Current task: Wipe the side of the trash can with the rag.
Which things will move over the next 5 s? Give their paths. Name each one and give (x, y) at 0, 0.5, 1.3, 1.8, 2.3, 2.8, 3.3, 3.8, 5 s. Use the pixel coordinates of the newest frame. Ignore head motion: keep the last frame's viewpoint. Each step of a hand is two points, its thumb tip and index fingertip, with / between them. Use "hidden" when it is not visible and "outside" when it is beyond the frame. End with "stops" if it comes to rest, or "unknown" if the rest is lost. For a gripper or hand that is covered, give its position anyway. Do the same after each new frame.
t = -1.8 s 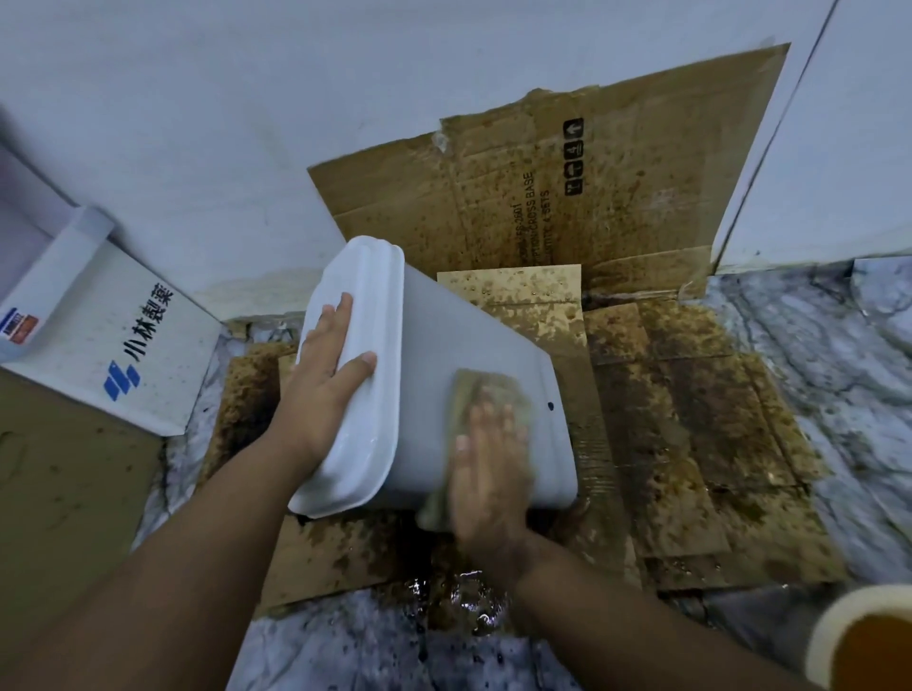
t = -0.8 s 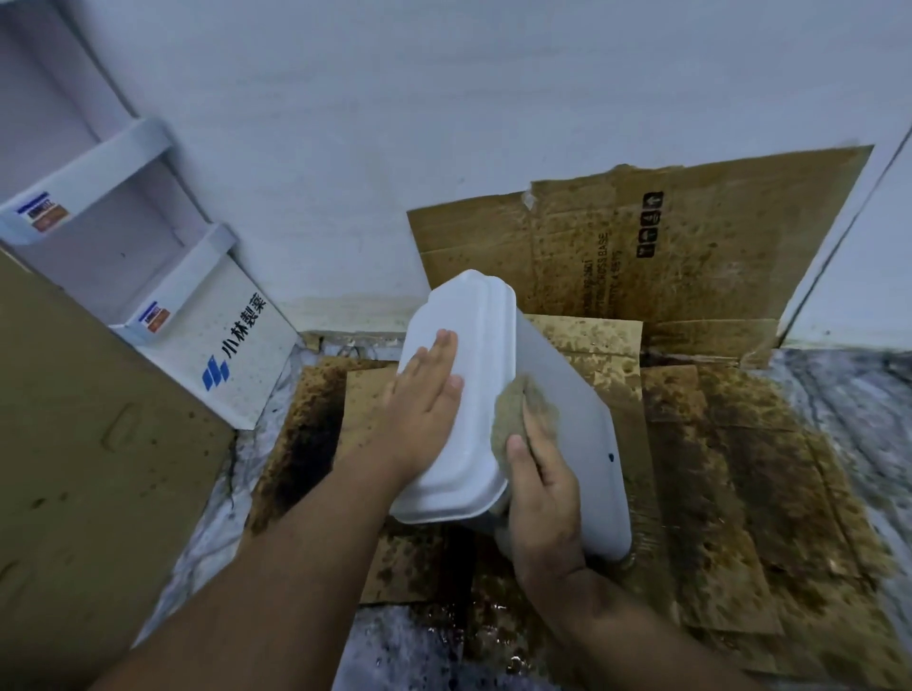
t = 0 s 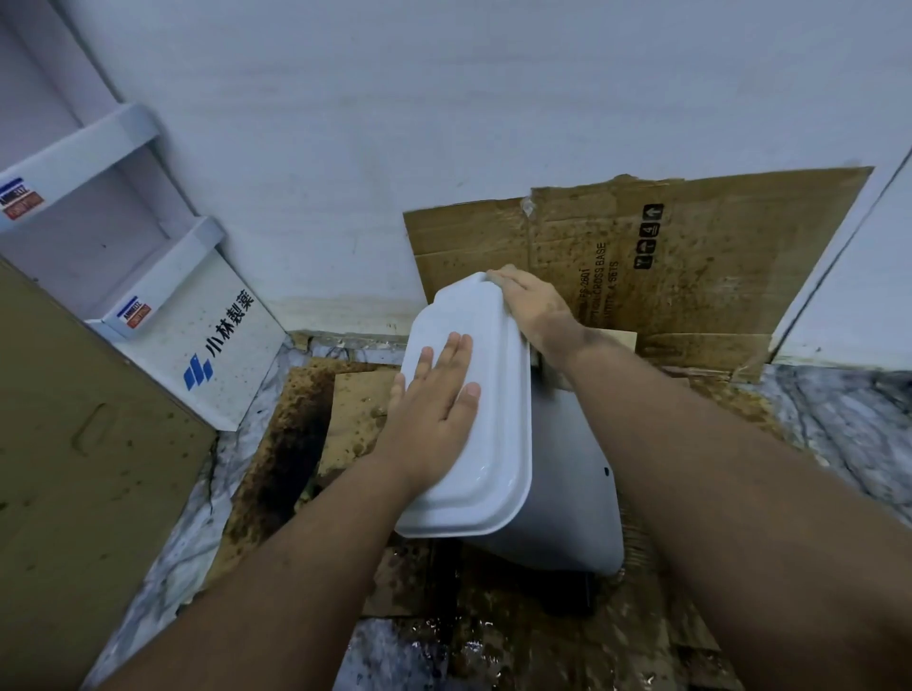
grey pedal trash can with white lid: (506, 425) (512, 426) (522, 431) (509, 425) (572, 463) (593, 435) (588, 434) (564, 440) (547, 428)
olive-beige rag: (543, 422) (572, 456) (599, 540) (587, 549) (680, 533) (622, 404) (603, 413) (606, 434) (560, 407)
left hand: (469, 382)/(466, 334) (455, 380)/(454, 337) (478, 385)/(468, 372) (487, 494)/(458, 388) (574, 393)/(538, 304) (572, 329)/(538, 281) (549, 338)/(513, 284) (518, 357)/(480, 299) (500, 332)/(463, 290)
right hand: (499, 286)/(489, 282) (559, 465)/(561, 426) (598, 544)/(612, 505) (577, 553)/(608, 510) (674, 494)/(660, 475) (588, 413)/(611, 351) (563, 415)/(586, 349) (582, 421)/(601, 364) (534, 436)/(550, 366)

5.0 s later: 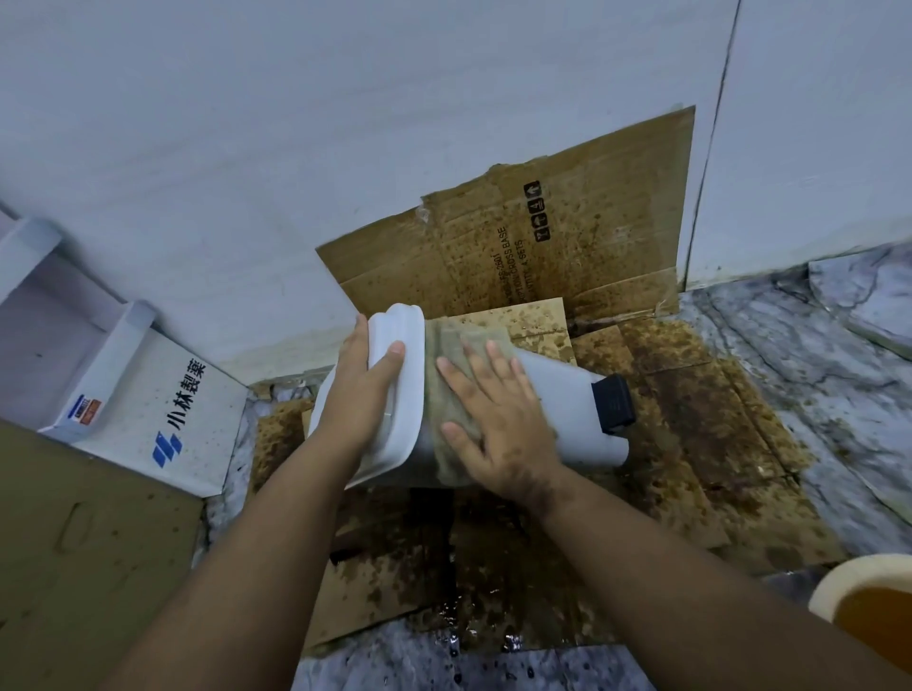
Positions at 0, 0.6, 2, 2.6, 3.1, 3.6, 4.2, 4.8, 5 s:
grey pedal trash can with white lid: (463, 406) (462, 399) (451, 383) (437, 377) (454, 375) (444, 382) (446, 404) (471, 442) (460, 435)
olive-beige rag: (463, 385) (463, 379) (543, 373) (438, 334) (463, 334) (563, 396) (569, 395) (449, 397) (550, 402)
left hand: (396, 337)/(361, 308) (393, 333)/(359, 310) (359, 309)/(358, 288) (385, 299)/(381, 272) (377, 298)/(372, 283) (339, 316)/(343, 292) (393, 305)/(366, 254) (410, 359)/(392, 312) (410, 372)/(392, 323)
right hand: (447, 415)/(447, 353) (441, 417)/(445, 360) (521, 399)/(528, 355) (422, 328)/(423, 289) (451, 343)/(456, 301) (522, 414)/(572, 377) (553, 370)/(589, 334) (431, 399)/(432, 349) (536, 410)/(536, 399)

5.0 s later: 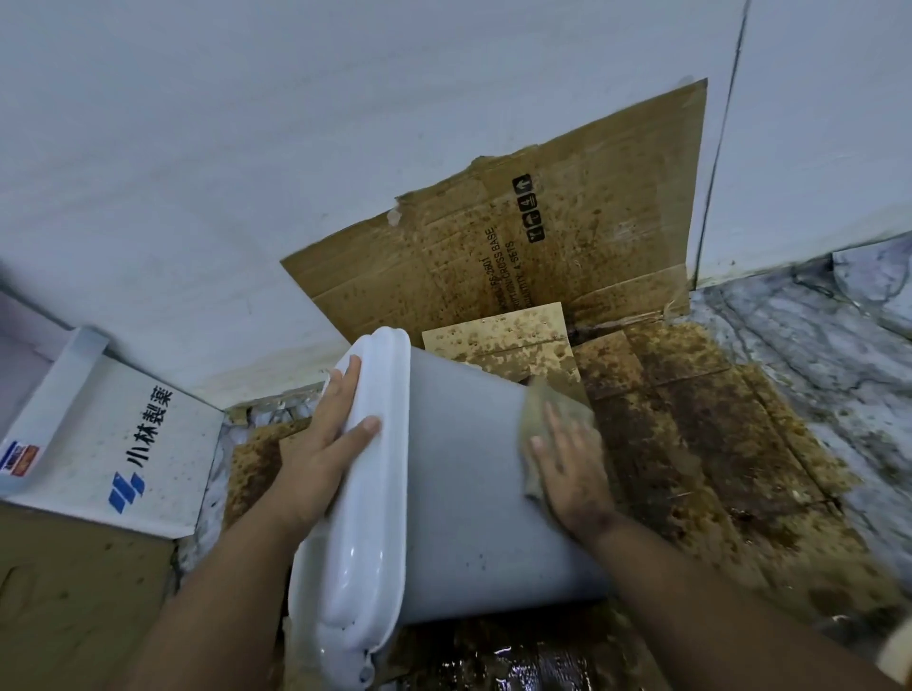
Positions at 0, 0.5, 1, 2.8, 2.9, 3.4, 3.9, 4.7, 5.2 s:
grey pedal trash can with white lid: (445, 492) (451, 493) (459, 485) (455, 477) (454, 481) (455, 482) (459, 464) (464, 453) (484, 472)
olive-beige rag: (553, 430) (524, 462) (460, 500) (572, 450) (567, 468) (588, 522) (537, 493) (500, 538) (489, 346)
left hand: (379, 416)/(358, 354) (384, 411)/(358, 351) (386, 406)/(360, 347) (418, 388)/(389, 332) (416, 387)/(388, 333) (413, 388)/(383, 334) (466, 357)/(429, 313) (462, 347)/(438, 310) (457, 350)/(437, 315)
right hand: (537, 441)/(537, 425) (524, 487)/(519, 439) (460, 536)/(456, 464) (579, 455)/(573, 425) (570, 464)/(570, 427) (584, 517)/(588, 474) (551, 447)/(539, 441) (493, 561)/(519, 468) (472, 342)/(465, 347)

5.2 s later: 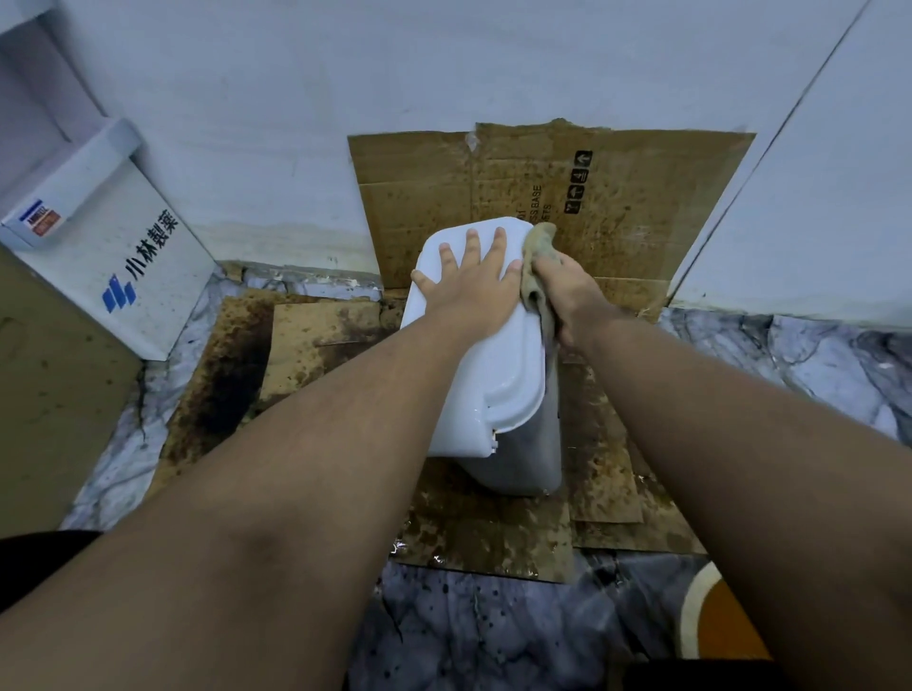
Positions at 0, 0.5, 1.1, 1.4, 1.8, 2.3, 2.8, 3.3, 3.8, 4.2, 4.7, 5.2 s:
grey pedal trash can with white lid: (493, 363) (482, 351) (469, 346) (467, 348) (474, 349) (471, 358) (462, 361) (489, 361) (511, 400) (533, 395) (543, 378) (523, 370)
olive-beige rag: (536, 268) (527, 370) (477, 389) (516, 393) (513, 379) (527, 429) (537, 451) (566, 430) (590, 449) (528, 349) (534, 350) (594, 408)
left hand: (513, 261)/(499, 231) (504, 261)/(491, 231) (470, 260)/(461, 231) (481, 261)/(470, 233) (485, 261)/(473, 230) (450, 288)/(444, 247) (422, 391)/(411, 318) (474, 307)/(451, 240) (491, 303)/(474, 249) (523, 281)/(502, 231) (528, 279)/(502, 229) (517, 280)/(496, 230)
right hand: (528, 258)/(513, 264) (518, 376)/(548, 352) (455, 432)/(495, 349) (503, 394)/(508, 371) (499, 392)/(530, 345) (526, 429)/(539, 404) (489, 484)/(551, 427) (535, 445)/(575, 399) (580, 430)/(595, 396) (501, 375)/(527, 313) (514, 375)/(536, 316) (600, 404)/(603, 385)

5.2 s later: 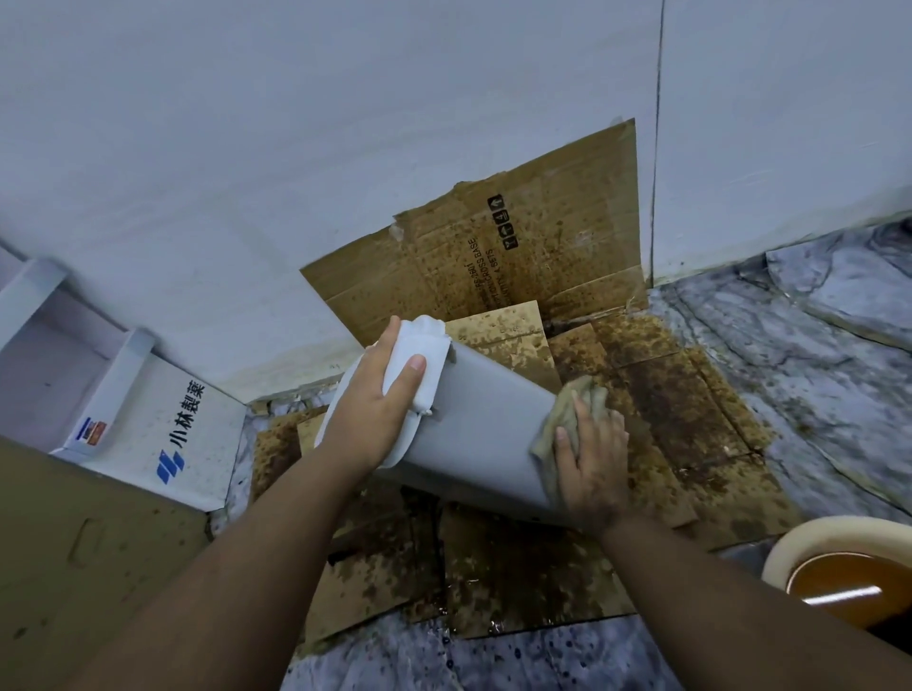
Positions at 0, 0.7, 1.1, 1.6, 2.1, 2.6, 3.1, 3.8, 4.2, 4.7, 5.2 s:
grey pedal trash can with white lid: (459, 425) (466, 428) (480, 422) (479, 418) (467, 437) (461, 432) (456, 421) (474, 413) (469, 418) (471, 427) (458, 427)
olive-beige rag: (567, 427) (589, 432) (462, 401) (500, 406) (500, 396) (461, 377) (530, 426) (601, 472) (545, 420) (611, 427) (556, 397)
left hand: (416, 353)/(394, 315) (406, 356)/(391, 317) (400, 342)/(385, 308) (400, 346)/(382, 310) (385, 380)/(365, 339) (393, 367)/(373, 328) (406, 338)/(387, 305) (434, 314)/(413, 289) (427, 301)/(421, 303) (511, 370)/(497, 320) (488, 360)/(461, 321)
right hand: (562, 424)/(575, 399) (579, 443)/(595, 412) (451, 442)/(453, 386) (478, 434)/(490, 378) (500, 392)/(498, 368) (456, 387)/(460, 350) (514, 442)/(534, 400) (565, 504)/(612, 462) (521, 463)/(541, 406) (615, 413)/(634, 395) (510, 436)/(545, 378)

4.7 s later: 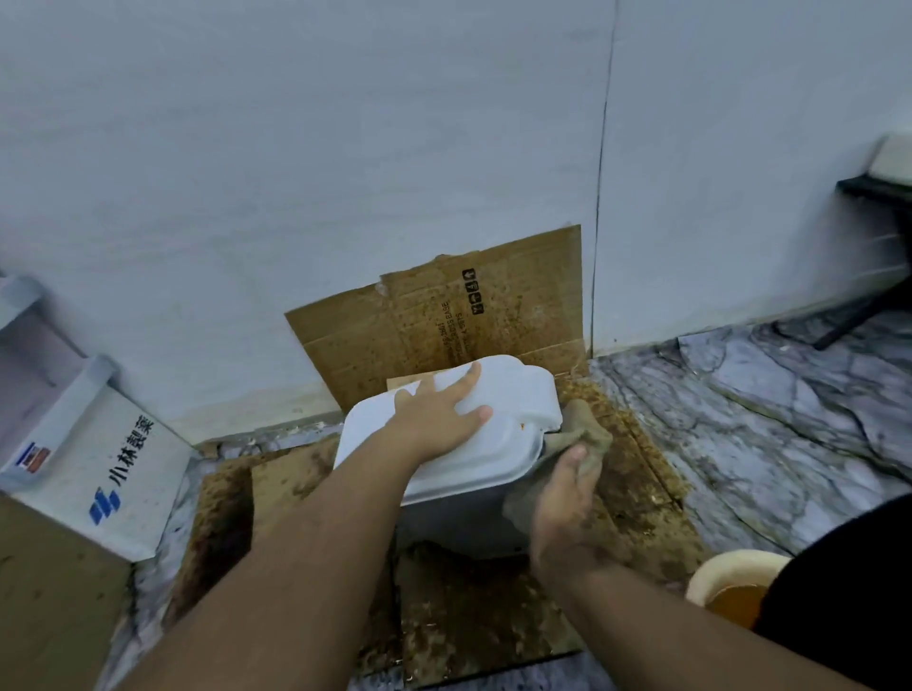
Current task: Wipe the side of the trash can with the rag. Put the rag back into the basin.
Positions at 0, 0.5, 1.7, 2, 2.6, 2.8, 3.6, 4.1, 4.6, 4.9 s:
grey pedal trash can with white lid: (453, 453) (440, 454) (464, 442) (451, 444) (437, 431) (439, 460) (438, 463) (437, 478) (507, 457) (507, 457)
olive-beige rag: (567, 456) (527, 426) (561, 403) (503, 458) (498, 376) (486, 400) (495, 421) (508, 482) (863, 291) outside
left hand: (491, 404)/(478, 365) (472, 396)/(448, 364) (463, 431)/(454, 383) (411, 424)/(400, 395) (408, 410)/(394, 387) (405, 442)/(378, 417) (405, 444)/(376, 424) (404, 437)/(356, 425) (722, 335)/(676, 290) outside/(887, 454)
right hand: (571, 442)/(584, 432) (490, 456)/(517, 413) (536, 407)/(558, 390) (488, 466)/(503, 442) (499, 382)/(489, 372) (492, 399)/(473, 392) (498, 429)/(492, 411) (504, 502)/(499, 467) (869, 324)/(865, 235) outside

